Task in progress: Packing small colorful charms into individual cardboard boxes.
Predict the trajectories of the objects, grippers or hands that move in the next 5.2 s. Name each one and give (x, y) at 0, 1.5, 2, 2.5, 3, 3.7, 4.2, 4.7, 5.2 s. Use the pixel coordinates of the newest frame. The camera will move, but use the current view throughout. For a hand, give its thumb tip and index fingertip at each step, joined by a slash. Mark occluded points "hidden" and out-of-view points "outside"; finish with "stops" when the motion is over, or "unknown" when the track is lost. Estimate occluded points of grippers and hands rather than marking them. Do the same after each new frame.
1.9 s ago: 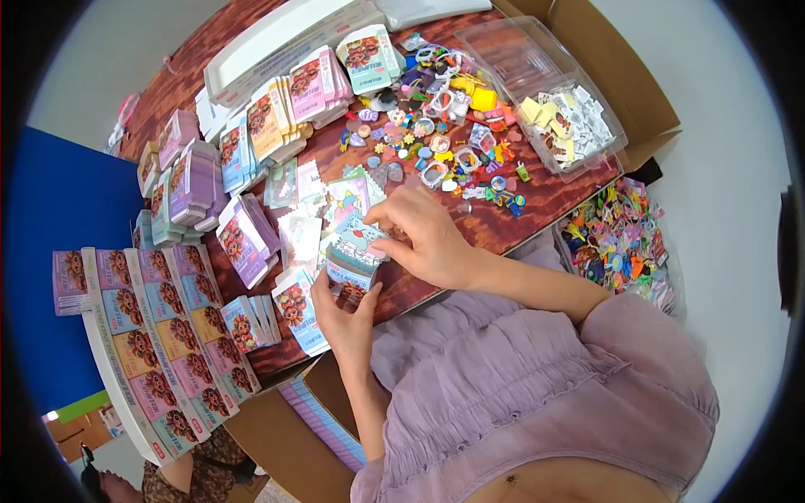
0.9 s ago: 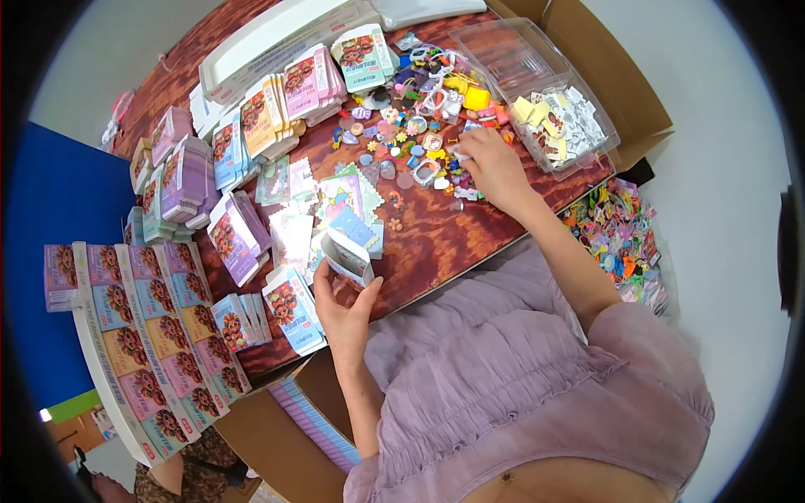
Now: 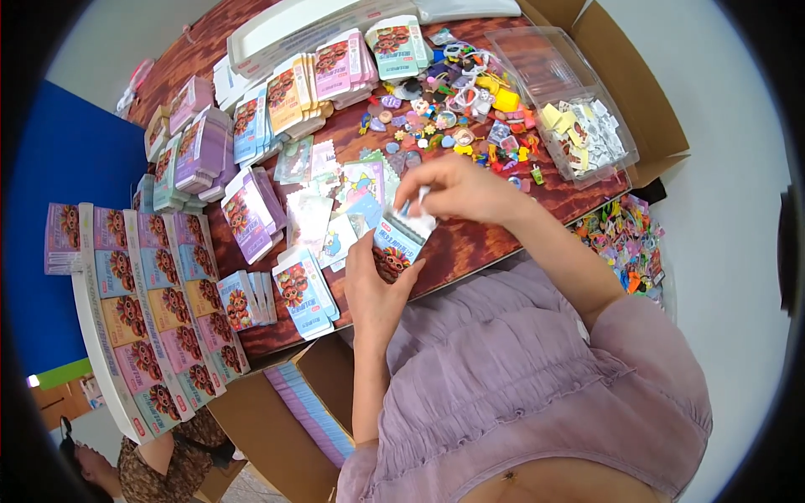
light blue cartoon cardboard box: (398, 245) (373, 247) (397, 227) (401, 221) (400, 228) (406, 231) (409, 230) (413, 233) (418, 245)
small white picture card: hidden hidden hidden hidden hidden hidden (575, 111) (598, 105) (419, 208)
left hand: (415, 264)/(372, 233) (403, 263)/(358, 234) (424, 252)/(377, 217) (429, 249)/(383, 212) (425, 254)/(382, 218) (428, 260)/(386, 221) (428, 261)/(387, 222) (430, 263)/(390, 223) (442, 256)/(400, 221)
right hand: (415, 212)/(400, 207) (385, 269)/(376, 230) (575, 135)/(581, 128) (602, 129)/(599, 128) (589, 128)/(592, 127) (588, 129)/(586, 128) (571, 109)/(571, 108) (596, 93)/(596, 94) (424, 208)/(423, 195)

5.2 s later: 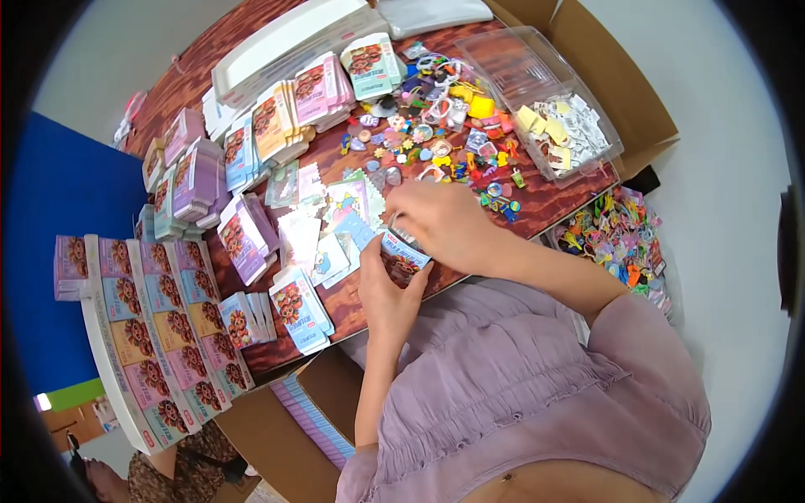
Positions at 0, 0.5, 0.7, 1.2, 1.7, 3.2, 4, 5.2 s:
light blue cartoon cardboard box: (402, 259) (385, 262) (380, 256) (407, 253) (399, 266) (405, 286) (228, 323) (225, 328)
light blue cartoon cardboard box: (298, 312) (298, 312) (298, 312) (298, 312) (298, 312) (298, 312) (301, 317) (373, 276)
left hand: (427, 267)/(383, 237) (414, 265)/(366, 240) (413, 263)/(360, 243) (408, 273)/(370, 233) (383, 271)/(363, 244) (389, 283)/(381, 256) (256, 321)/(202, 313) (359, 287)/(340, 263)
right hand: (401, 223)/(398, 211) (394, 245)/(384, 230) (398, 247)/(389, 227) (414, 223)/(408, 215) (408, 238)/(396, 217) (411, 255)/(392, 247) (309, 307)/(281, 291) (370, 237)/(364, 235)

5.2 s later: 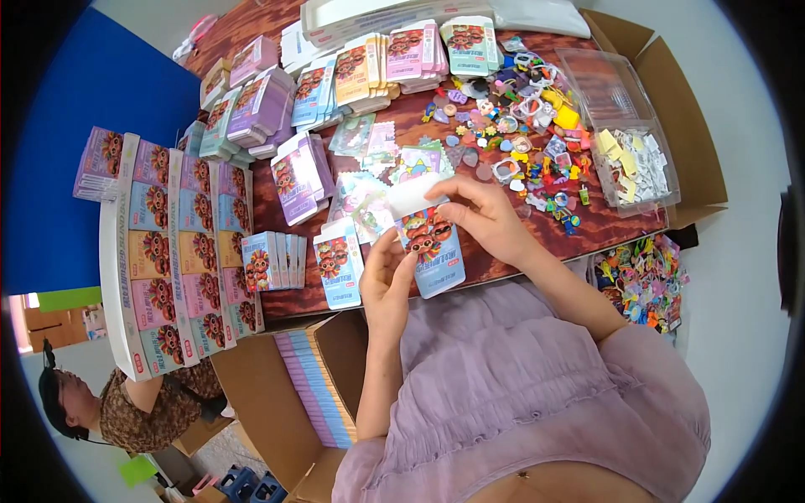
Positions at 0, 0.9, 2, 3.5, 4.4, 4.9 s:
light blue cartoon cardboard box: (431, 248) (446, 266) (416, 258) (409, 253) (419, 244) (420, 244)
white ring-shaped charm: (506, 170) (506, 170) (506, 170) (506, 170) (510, 155) (483, 180)
left hand: (410, 256)/(396, 227) (432, 277)/(404, 232) (417, 273)/(377, 227) (409, 275)/(380, 233) (421, 271)/(390, 228) (424, 271)/(392, 227)
right hand: (440, 209)/(433, 205) (441, 242)/(441, 231) (437, 222)/(433, 219) (434, 223)/(437, 217) (510, 155)/(509, 154) (484, 176)/(487, 165)

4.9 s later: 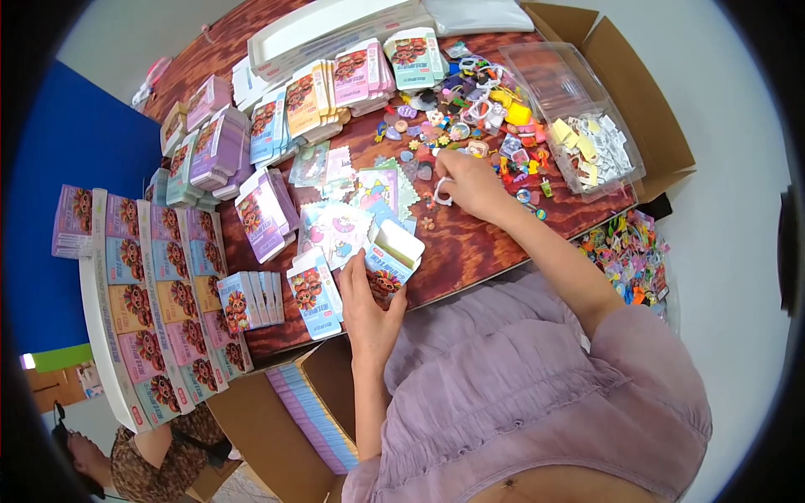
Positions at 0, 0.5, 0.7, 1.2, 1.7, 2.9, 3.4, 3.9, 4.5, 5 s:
light blue cartoon cardboard box: (390, 264) (388, 263) (391, 265) (416, 244) (434, 236) (410, 239) (439, 233) (418, 248) (429, 240) (434, 244)
small cream picture card: hidden hidden hidden hidden hidden (606, 136) (598, 136) (488, 169) (610, 143) hidden
left hand: (399, 290)/(360, 251) (403, 281)/(360, 246) (400, 282)/(364, 248) (425, 271)/(393, 228) (438, 265)/(414, 217) (422, 268)/(390, 224) (441, 267)/(414, 217) (425, 276)/(389, 233) (433, 271)/(408, 225) (439, 274)/(412, 228)
right hand: (444, 186)/(446, 175) (404, 242)/(395, 232) (407, 250)/(400, 237) (562, 155)/(561, 150) (585, 154)/(583, 150) (603, 136)/(605, 134) (597, 137)/(591, 136) (505, 160)/(493, 160) (605, 142)/(606, 151) (604, 135)/(604, 146)

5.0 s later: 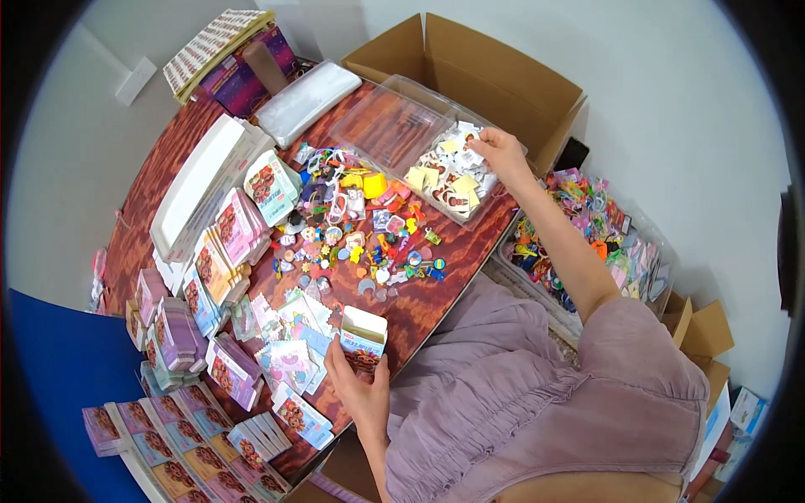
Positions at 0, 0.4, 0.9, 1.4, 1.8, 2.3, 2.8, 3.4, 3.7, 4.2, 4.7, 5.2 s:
light blue cartoon cardboard box: (362, 340) (362, 342) (392, 324) (465, 207) (466, 204) (418, 285) (378, 314) (387, 314) (383, 313) (382, 313) (354, 346) (318, 364)
small white card with brown figure: hidden hidden (480, 135) (460, 160) (492, 135) (462, 179) hidden hidden hidden hidden hidden hidden
small white picture card: hidden hidden hidden hidden hidden hidden hidden hidden (469, 156) (473, 146) (339, 330) hidden
left hand: (380, 360)/(336, 337) (381, 362)/(336, 339) (409, 347)/(364, 312) (476, 246)/(453, 186) (477, 232)/(451, 186) (434, 318)/(400, 268) (402, 346)/(365, 307) (407, 342)/(368, 301) (405, 344)/(367, 303) (398, 340)/(356, 305) (373, 355)/(328, 341) (357, 357)/(309, 363)
right hand: (467, 141)/(473, 150) (472, 133)/(476, 132) (473, 136)/(477, 140) (462, 156)/(462, 162) (495, 130)/(495, 139) (464, 184)/(455, 177) (462, 188)/(453, 179) (477, 167)/(469, 160) (471, 168)/(461, 158) (473, 150)/(470, 148) (349, 334)/(349, 324) (330, 361)/(323, 350)

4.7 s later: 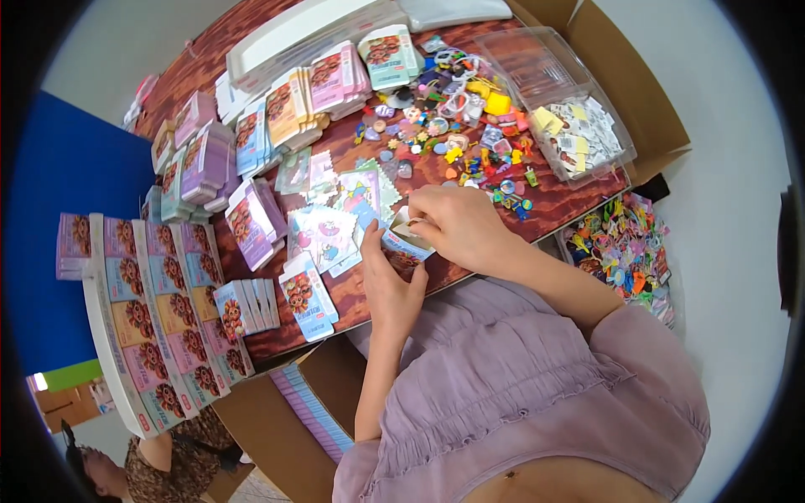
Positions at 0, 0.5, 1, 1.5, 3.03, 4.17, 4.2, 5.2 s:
light blue cartoon cardboard box: (405, 246) (363, 247) (396, 257) (382, 265) (371, 300) (371, 308) (368, 308) (240, 320)
left hand: (418, 265)/(381, 229) (403, 259)/(347, 246) (395, 275)/(354, 238) (379, 281)/(350, 248) (351, 301)/(331, 279) (346, 303)/(341, 283) (344, 304)/(338, 283) (219, 320)/(213, 307)
right hand: (416, 229)/(421, 218) (388, 247)/(386, 232) (394, 225)/(384, 214) (378, 234)/(377, 227) (370, 283)/(350, 275) (371, 290)/(363, 284) (371, 293)/(360, 286) (311, 297)/(294, 270)

